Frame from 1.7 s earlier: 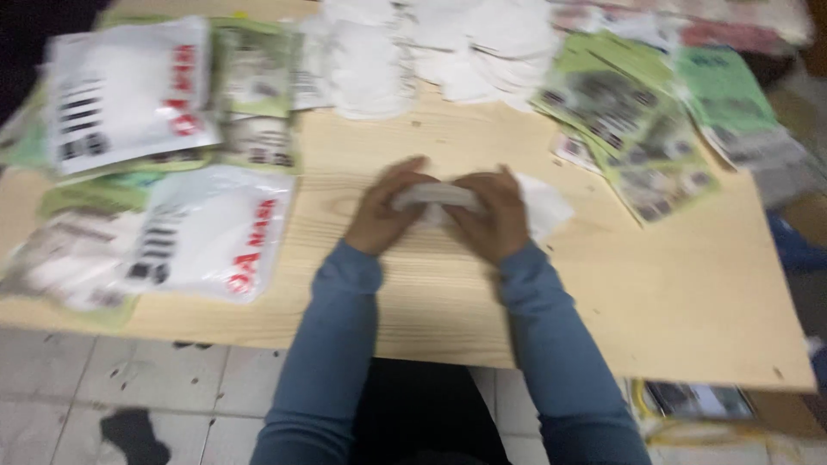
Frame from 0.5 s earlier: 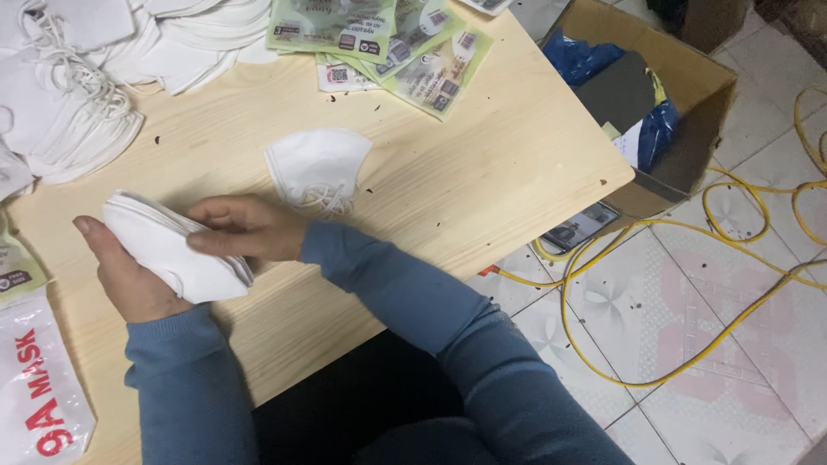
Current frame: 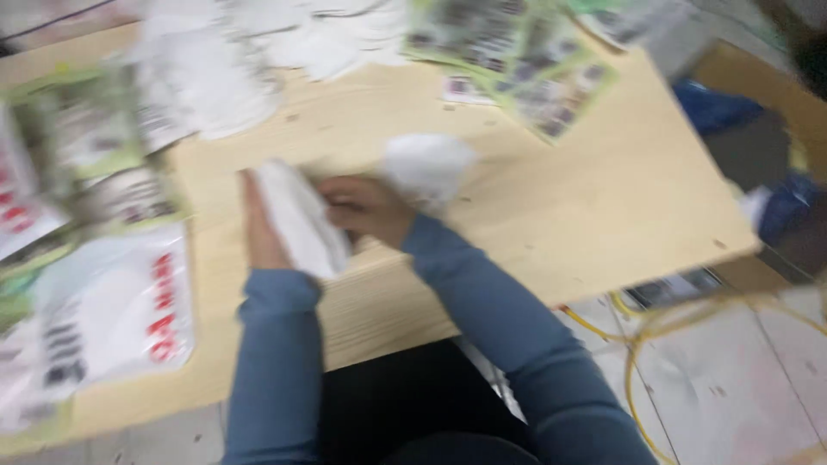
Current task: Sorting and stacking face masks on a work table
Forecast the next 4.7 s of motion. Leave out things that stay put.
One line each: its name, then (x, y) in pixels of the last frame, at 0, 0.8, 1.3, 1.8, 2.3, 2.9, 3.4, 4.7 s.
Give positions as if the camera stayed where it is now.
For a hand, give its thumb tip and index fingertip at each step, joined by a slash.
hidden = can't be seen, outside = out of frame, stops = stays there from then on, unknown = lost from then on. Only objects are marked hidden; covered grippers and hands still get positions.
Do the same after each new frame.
stack of white folded masks: (301, 220) (432, 218) (432, 221) (432, 220) (433, 221) (434, 220) (436, 221) (440, 225)
left hand: (243, 177)/(278, 173) (411, 170)/(447, 178) (415, 166)/(449, 167) (411, 171)/(443, 177) (415, 169)/(449, 179) (413, 167)/(450, 175) (423, 168)/(450, 168) (426, 174)/(454, 181)
right hand: (325, 218)/(313, 191) (462, 220)/(451, 210) (447, 228)/(455, 181) (453, 235)/(449, 206) (460, 219)/(449, 197) (462, 212)/(451, 191) (458, 217)/(460, 177) (468, 209)/(468, 175)

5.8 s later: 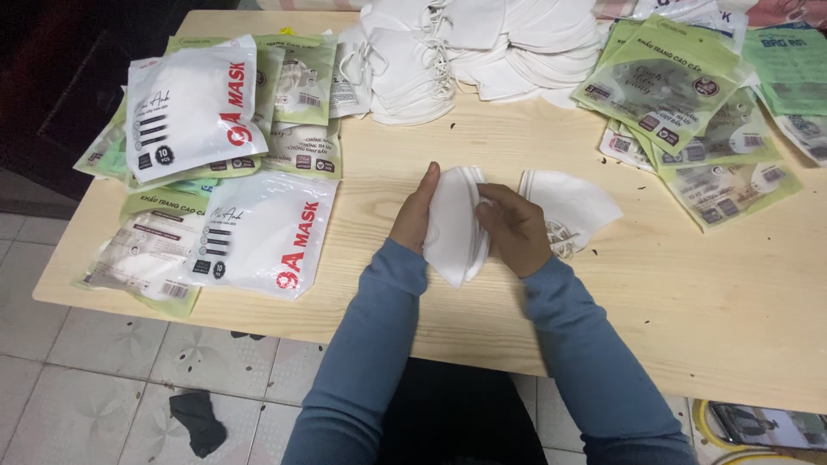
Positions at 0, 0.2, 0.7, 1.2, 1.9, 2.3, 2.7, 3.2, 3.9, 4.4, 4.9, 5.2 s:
stack of white folded masks: (456, 225) (457, 224) (455, 224) (466, 215) (467, 167) (433, 166) (436, 168) (436, 169) (360, 192) (471, 299) (569, 243) (577, 242)
green plastic mask bag: (658, 81) (658, 81) (658, 81) (658, 81) (658, 81) (658, 81) (654, 79) (641, 79) (457, 177) (373, 234) (365, 229) (388, 237)
left hand: (435, 169)/(461, 180) (438, 170)/(463, 180) (437, 171)/(461, 180) (438, 158)/(441, 170) (456, 191)/(447, 195) (438, 185)/(430, 174) (443, 183)/(430, 175) (443, 182)/(431, 174) (382, 217)/(387, 218) (444, 322)/(446, 287) (444, 202)/(408, 172) (473, 265)/(472, 231)
right hand: (482, 210)/(478, 186) (483, 204)/(484, 170) (476, 210)/(472, 185) (480, 203)/(490, 174) (504, 185)/(528, 156) (652, 148)/(679, 112) (656, 155)/(666, 144) (653, 154)/(657, 146) (431, 224)/(420, 203) (519, 320)/(492, 281) (564, 245)/(593, 221) (570, 240)/(601, 221)

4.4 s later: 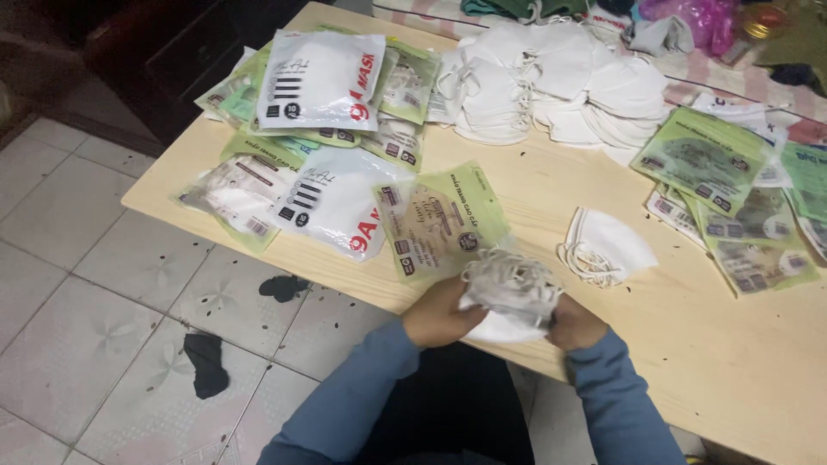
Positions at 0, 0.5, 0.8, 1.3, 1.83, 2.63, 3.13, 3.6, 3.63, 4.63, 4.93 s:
stack of white folded masks: (509, 294) (601, 265) (609, 264) (620, 268) (616, 272) (515, 271) (465, 283) (434, 328) (428, 327) (231, 203) (231, 203)
green plastic mask bag: (442, 220) (417, 222) (436, 233) (444, 249) (438, 246) (442, 255) (486, 286) (460, 327) (453, 327) (229, 196) (229, 196)
left hand: (489, 304)/(494, 277) (490, 214)/(462, 183) (503, 275)/(506, 246) (488, 269)/(481, 258) (478, 272)/(477, 261) (464, 251)/(465, 261) (547, 358)/(543, 350) (424, 330)/(420, 297) (411, 324)/(407, 293) (205, 255)/(174, 269) (280, 242)/(244, 240)
right hand: (535, 331)/(517, 293) (590, 270)/(617, 256) (596, 267)/(624, 257) (601, 272)/(626, 262) (600, 272)/(624, 258) (504, 282)/(512, 259) (479, 295)/(481, 269) (470, 291)/(472, 253) (470, 290)/(473, 252) (514, 273)/(514, 246) (522, 262)/(522, 241)

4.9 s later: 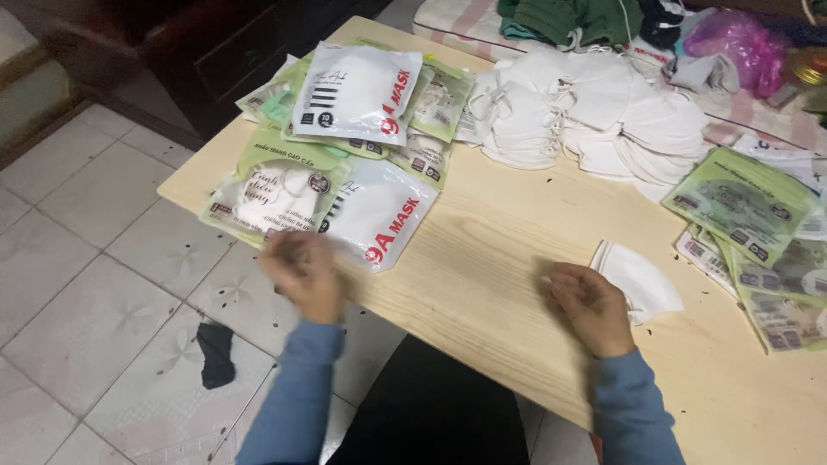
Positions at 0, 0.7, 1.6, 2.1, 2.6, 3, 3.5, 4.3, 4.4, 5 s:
thick stack of white masks: (523, 130) (562, 144) (556, 205) (545, 205) (573, 155) (517, 262) (530, 208) (625, 167) (636, 175) (609, 262)
left hand: (322, 236)/(289, 230) (520, 209)/(511, 197) (467, 186)/(459, 177) (457, 191)/(451, 184) (456, 193)/(452, 186) (489, 192)/(487, 187) (525, 202)/(499, 185) (470, 191)/(465, 184) (472, 192)/(468, 186) (474, 198)/(473, 188)
right hand: (553, 288)/(556, 267) (557, 183)/(558, 133) (571, 204)/(596, 181) (559, 222)/(580, 168) (580, 196)/(570, 166) (538, 260)/(531, 242) (547, 219)/(580, 181) (642, 188)/(658, 131) (660, 196)/(672, 154) (627, 260)/(632, 236)

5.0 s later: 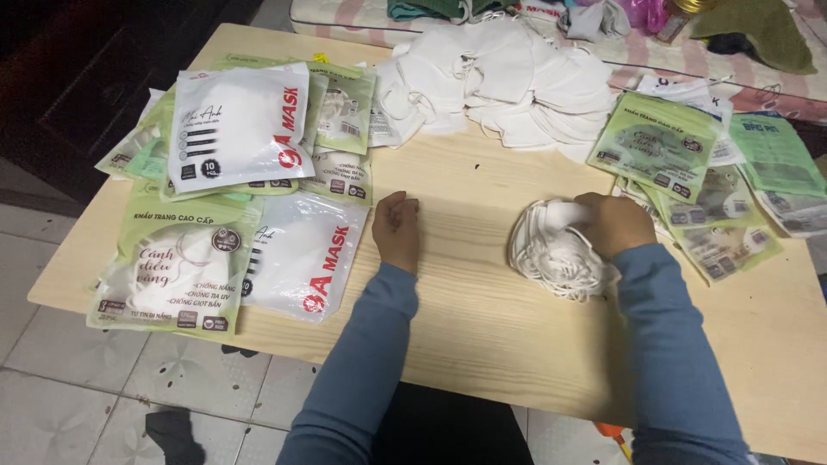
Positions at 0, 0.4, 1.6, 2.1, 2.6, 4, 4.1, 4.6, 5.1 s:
thick stack of white masks: (558, 243) hidden (588, 249) stops
small stack of white masks: hidden (530, 259) (491, 239) (469, 236) (493, 276) (471, 270) (469, 273) (484, 270) (469, 236)
single white folded mask: hidden hidden hidden (578, 235) (506, 269) hidden hidden hidden hidden
left hand: (409, 205)/(404, 194) (439, 206)/(450, 198) (461, 209)/(465, 205) (444, 210)/(454, 211) (478, 235)/(487, 247) (461, 233)/(473, 236) (464, 234)/(477, 238) (461, 234)/(468, 232) (435, 207)/(443, 197)
right hand: (573, 227)/(572, 202) (548, 228)/(553, 216) (559, 213)/(582, 191) (584, 226)/(603, 218) (504, 253)/(514, 238) (533, 243)/(542, 234) (518, 249)/(523, 239) (540, 226)/(541, 226) (557, 228)/(590, 201)

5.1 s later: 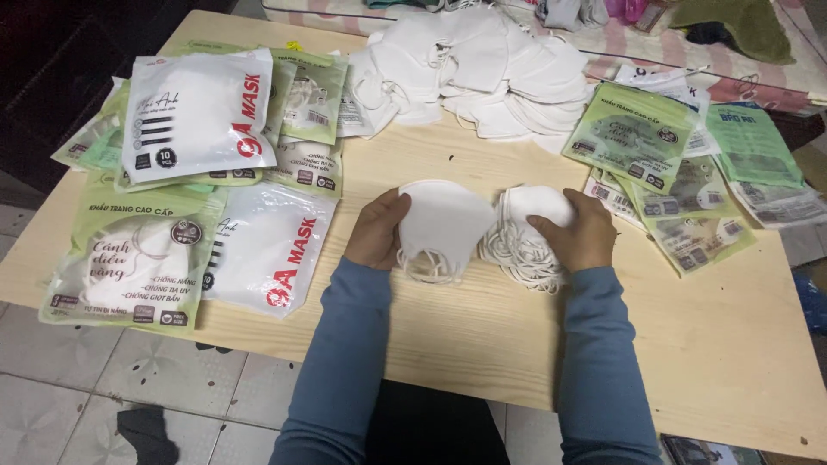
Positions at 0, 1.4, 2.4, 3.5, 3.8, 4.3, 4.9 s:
small stack of white masks: (443, 227) (444, 234) (448, 220) (456, 233) (460, 235) (435, 209) (433, 211)
left hand: (408, 198)/(417, 187) (427, 202)/(436, 190) (417, 191)/(421, 176) (425, 197)/(440, 181) (435, 201)/(447, 184) (393, 185)/(400, 171) (393, 186)/(399, 171)
right hand: (533, 219)/(566, 193) (575, 199)/(581, 196) (553, 195)/(560, 189) (487, 211)/(492, 208) (486, 209)/(490, 206) (537, 210)/(568, 192) (551, 209)/(563, 192)

